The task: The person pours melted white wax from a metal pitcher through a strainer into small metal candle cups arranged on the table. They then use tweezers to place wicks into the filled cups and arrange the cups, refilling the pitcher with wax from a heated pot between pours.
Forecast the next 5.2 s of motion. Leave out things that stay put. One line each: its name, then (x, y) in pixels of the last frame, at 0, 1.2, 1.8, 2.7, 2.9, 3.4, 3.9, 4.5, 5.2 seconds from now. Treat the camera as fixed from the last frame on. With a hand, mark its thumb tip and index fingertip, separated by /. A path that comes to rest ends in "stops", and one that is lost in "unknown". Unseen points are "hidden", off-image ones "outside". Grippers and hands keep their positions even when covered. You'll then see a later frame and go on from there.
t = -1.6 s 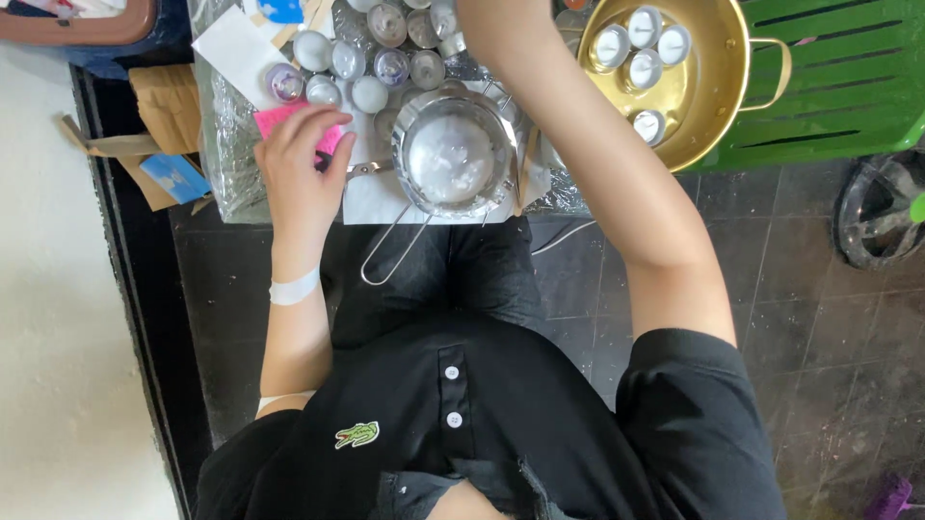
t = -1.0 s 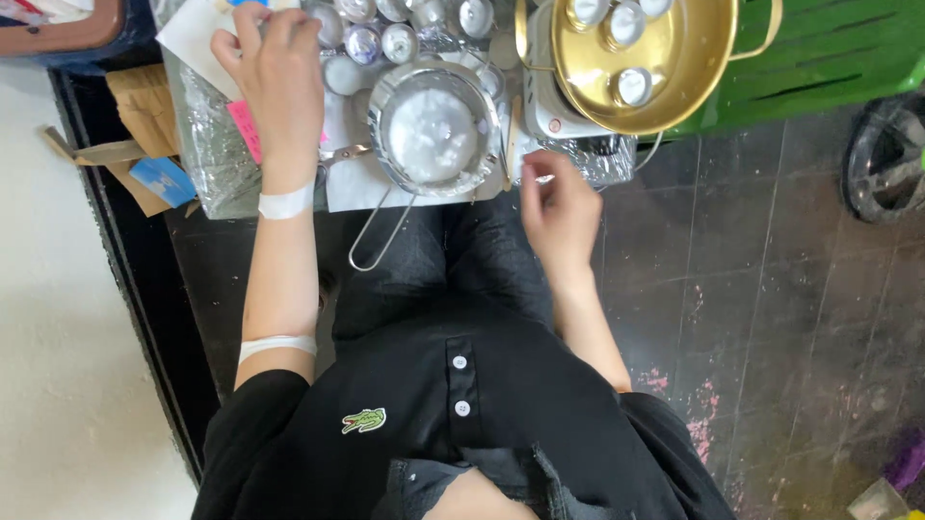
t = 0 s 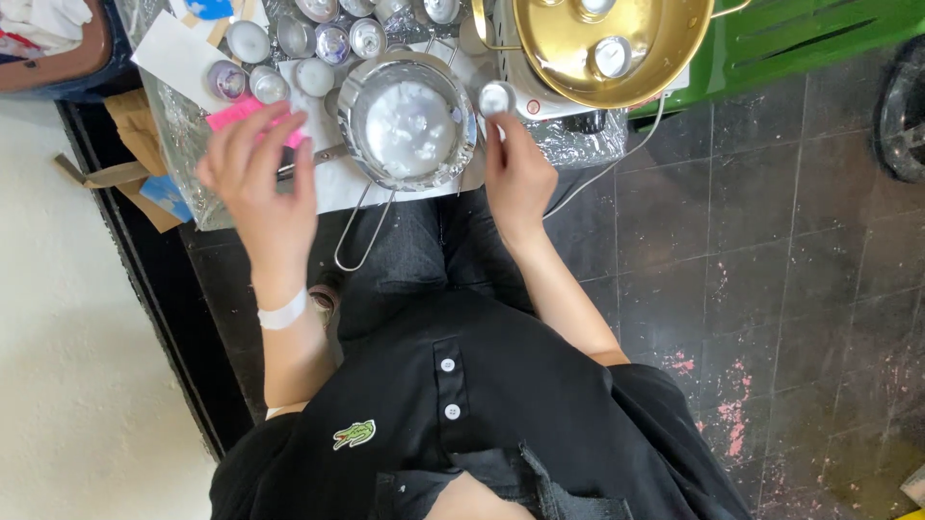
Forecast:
small metal candle cup with white wax residue: (494, 100) (386, 165) (391, 166) (401, 177) (408, 184) (401, 190) (410, 195) (402, 193) (396, 176)
thin metal spatula: hidden hidden hidden (496, 220) (474, 224) (470, 229) (473, 241) (490, 215) (476, 181)
left hand: (311, 144)/(302, 122) (347, 147)/(390, 141) (354, 146)/(398, 142) (370, 148)/(430, 156) (378, 161)/(433, 159) (368, 166)/(422, 160) (370, 168)/(436, 173) (364, 174)/(426, 163) (374, 134)/(428, 160)
right hand: (488, 127)/(493, 119) (479, 151)/(490, 143) (481, 146)/(489, 136) (536, 239)/(506, 233) (494, 227)/(484, 234) (469, 236)/(474, 243) (490, 257)/(478, 262) (519, 227)/(494, 233) (517, 182)/(494, 205)

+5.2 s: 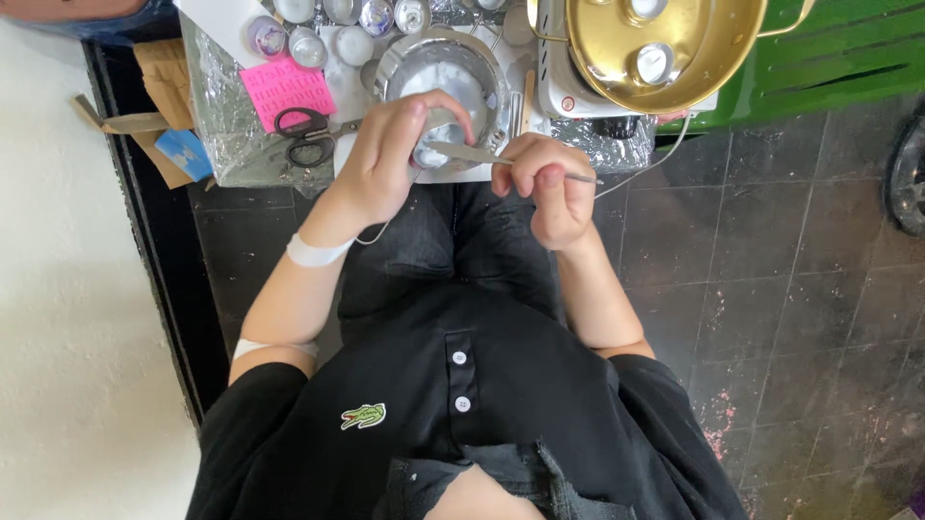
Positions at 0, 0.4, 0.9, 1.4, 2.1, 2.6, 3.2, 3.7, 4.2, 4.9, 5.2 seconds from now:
small metal candle cup with white wax residue: (438, 140) (443, 93) (441, 70) (449, 68) (454, 64) (451, 59) (432, 54) (417, 51) (418, 88) (434, 139) (439, 149)
thin metal spatula: (509, 162) (516, 141) (518, 135) (511, 131) (513, 128) (525, 118) (484, 88) (503, 102) (532, 173) (519, 174) (518, 192)
left hand: (415, 100)/(462, 136) (430, 73)/(452, 79) (428, 64)/(442, 62) (436, 58)/(449, 61) (442, 54)/(456, 54) (433, 49)/(455, 51) (416, 28)/(447, 35) (399, 28)/(439, 43) (381, 42)/(444, 79) (385, 103)/(461, 134) (390, 110)/(470, 143)
right hand: (553, 165)/(523, 189) (547, 142)/(515, 160) (541, 136)/(512, 151) (521, 123)/(501, 147) (531, 126)/(507, 148) (545, 122)/(514, 138) (454, 109)/(488, 121) (471, 117)/(497, 130) (569, 183)/(528, 180) (565, 192)/(523, 194) (565, 215)/(520, 207)

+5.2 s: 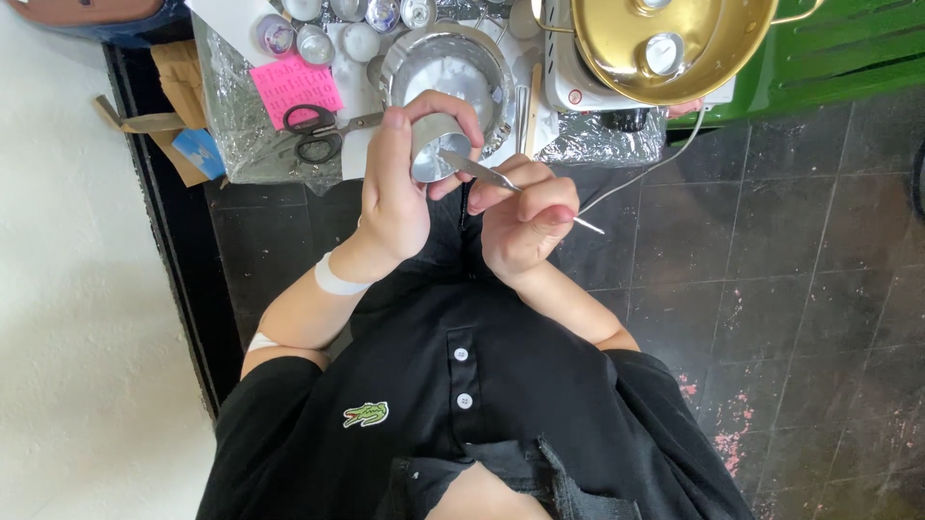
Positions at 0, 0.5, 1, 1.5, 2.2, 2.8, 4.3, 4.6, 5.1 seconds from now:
small metal candle cup with white wax residue: (438, 147) (443, 155) (436, 160) (439, 157) (440, 160) (448, 155) (467, 159) (474, 164) (465, 165)
thin metal spatula: (519, 191) (511, 212) (508, 217) (505, 219) (506, 195) (535, 164) (544, 122) (555, 119) (581, 99)
white candle wick with metal base: hidden hidden hidden hidden hidden hidden (498, 161) (514, 162) (547, 144)
left hand: (387, 108)/(469, 141) (387, 123)/(463, 139) (395, 161)/(438, 126) (405, 168)/(440, 120) (387, 153)/(453, 136) (411, 160)/(456, 116) (428, 159)/(478, 120) (434, 161)/(481, 120) (426, 166)/(473, 124)
right hand: (566, 214)/(521, 206) (550, 249)/(506, 228) (546, 256)/(503, 227) (525, 264)/(495, 232) (571, 221)/(521, 215) (469, 170)/(530, 189) (483, 170)/(554, 153) (495, 170)/(563, 149) (534, 156)/(592, 127)

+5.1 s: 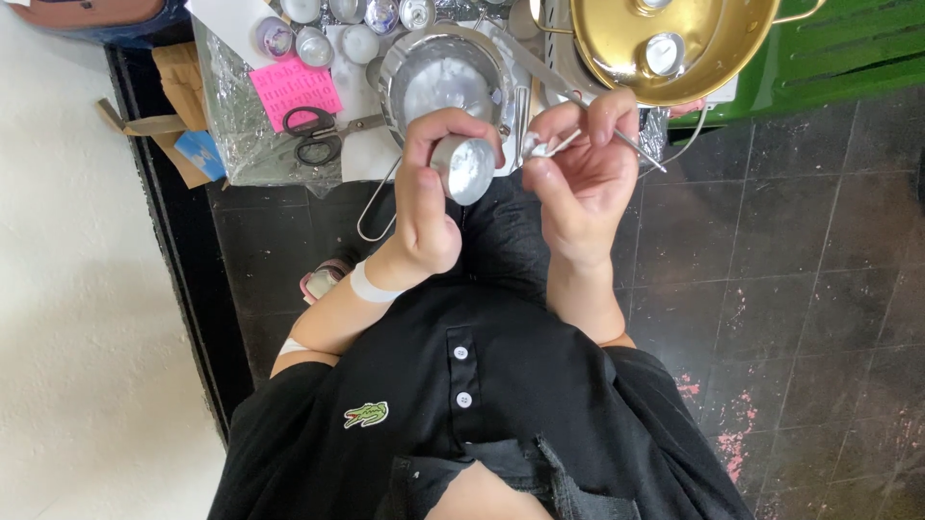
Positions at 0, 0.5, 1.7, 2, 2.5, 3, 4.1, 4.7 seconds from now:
small metal candle cup with white wax residue: (464, 168) (336, 115) (404, 146) (399, 138) (396, 134) (428, 132) (400, 127) (403, 130)
thin metal spatula: (581, 101) (565, 81) (517, 121) (516, 123) (530, 119) (511, 82) (554, 106) hidden
white candle wick with metal base: (546, 146) (532, 112) (464, 118) (458, 111) (471, 116) (469, 114) (482, 123) hidden
left hand: (424, 169)/(472, 126) (355, 127)/(316, 89) (456, 129)/(446, 114) (446, 114)/(436, 108) (441, 113)/(427, 108) (454, 120)/(452, 113) (437, 119)/(427, 109) (419, 124)/(420, 105)
right hand: (533, 159)/(592, 130) (525, 122)/(573, 109) (464, 122)/(500, 125) (469, 121)/(497, 126) (470, 117)/(512, 119) (466, 122)/(503, 104) (474, 124)/(525, 105) outside

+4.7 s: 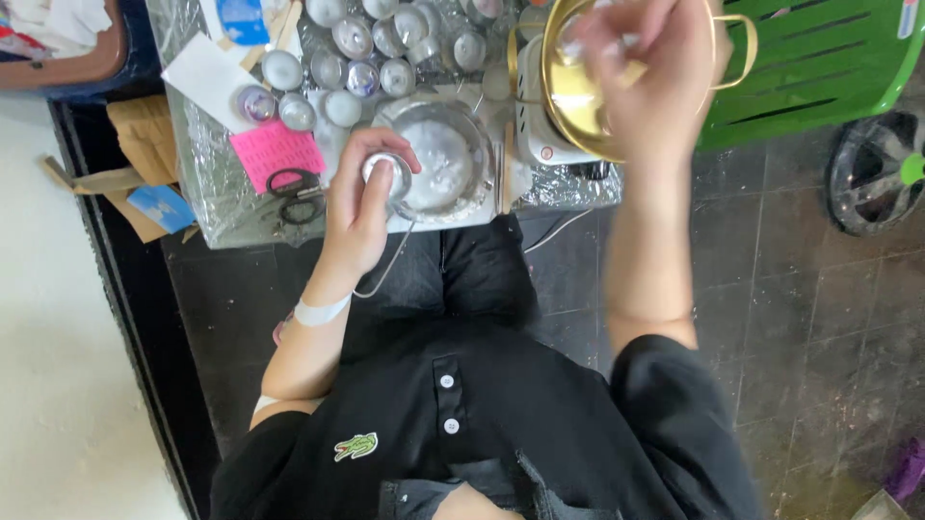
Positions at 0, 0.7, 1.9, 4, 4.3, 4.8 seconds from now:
small metal candle cup with white wax residue: (386, 175) (401, 195) (429, 194) (272, 132) (337, 151) (360, 138)
thin metal spatula: hidden hidden (465, 215) hidden (401, 80) (500, 159)
left hand: (401, 169)/(401, 152) (444, 194)/(415, 165) (435, 201)/(433, 169) (316, 129)/(272, 105) (379, 161)/(342, 124) (365, 140)/(364, 95)
right hand: (593, 31)/(631, 46) outside (429, 202)/(452, 212) unknown

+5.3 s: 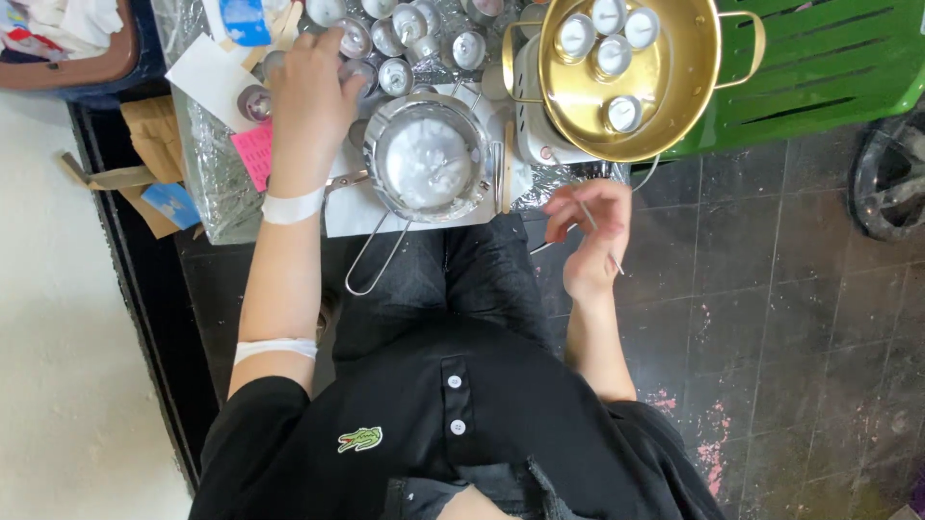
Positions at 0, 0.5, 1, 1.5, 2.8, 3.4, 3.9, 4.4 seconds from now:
thin metal spatula: (593, 224) (562, 225) (547, 232) (537, 233) (542, 226) (534, 226) (535, 230) (537, 233)
left hand: (360, 80)/(344, 37) (429, 76)/(426, 65) (398, 49)/(397, 28) (401, 47)/(403, 23) (323, 63)/(319, 50) (358, 61)/(362, 55) (338, 66)/(343, 65) (392, 55)/(397, 42)
right hand: (616, 229)/(581, 195) (578, 222)/(551, 219) (550, 220)/(536, 226) (540, 222)/(528, 230) (539, 218)/(531, 218) (531, 222)/(524, 220) stops

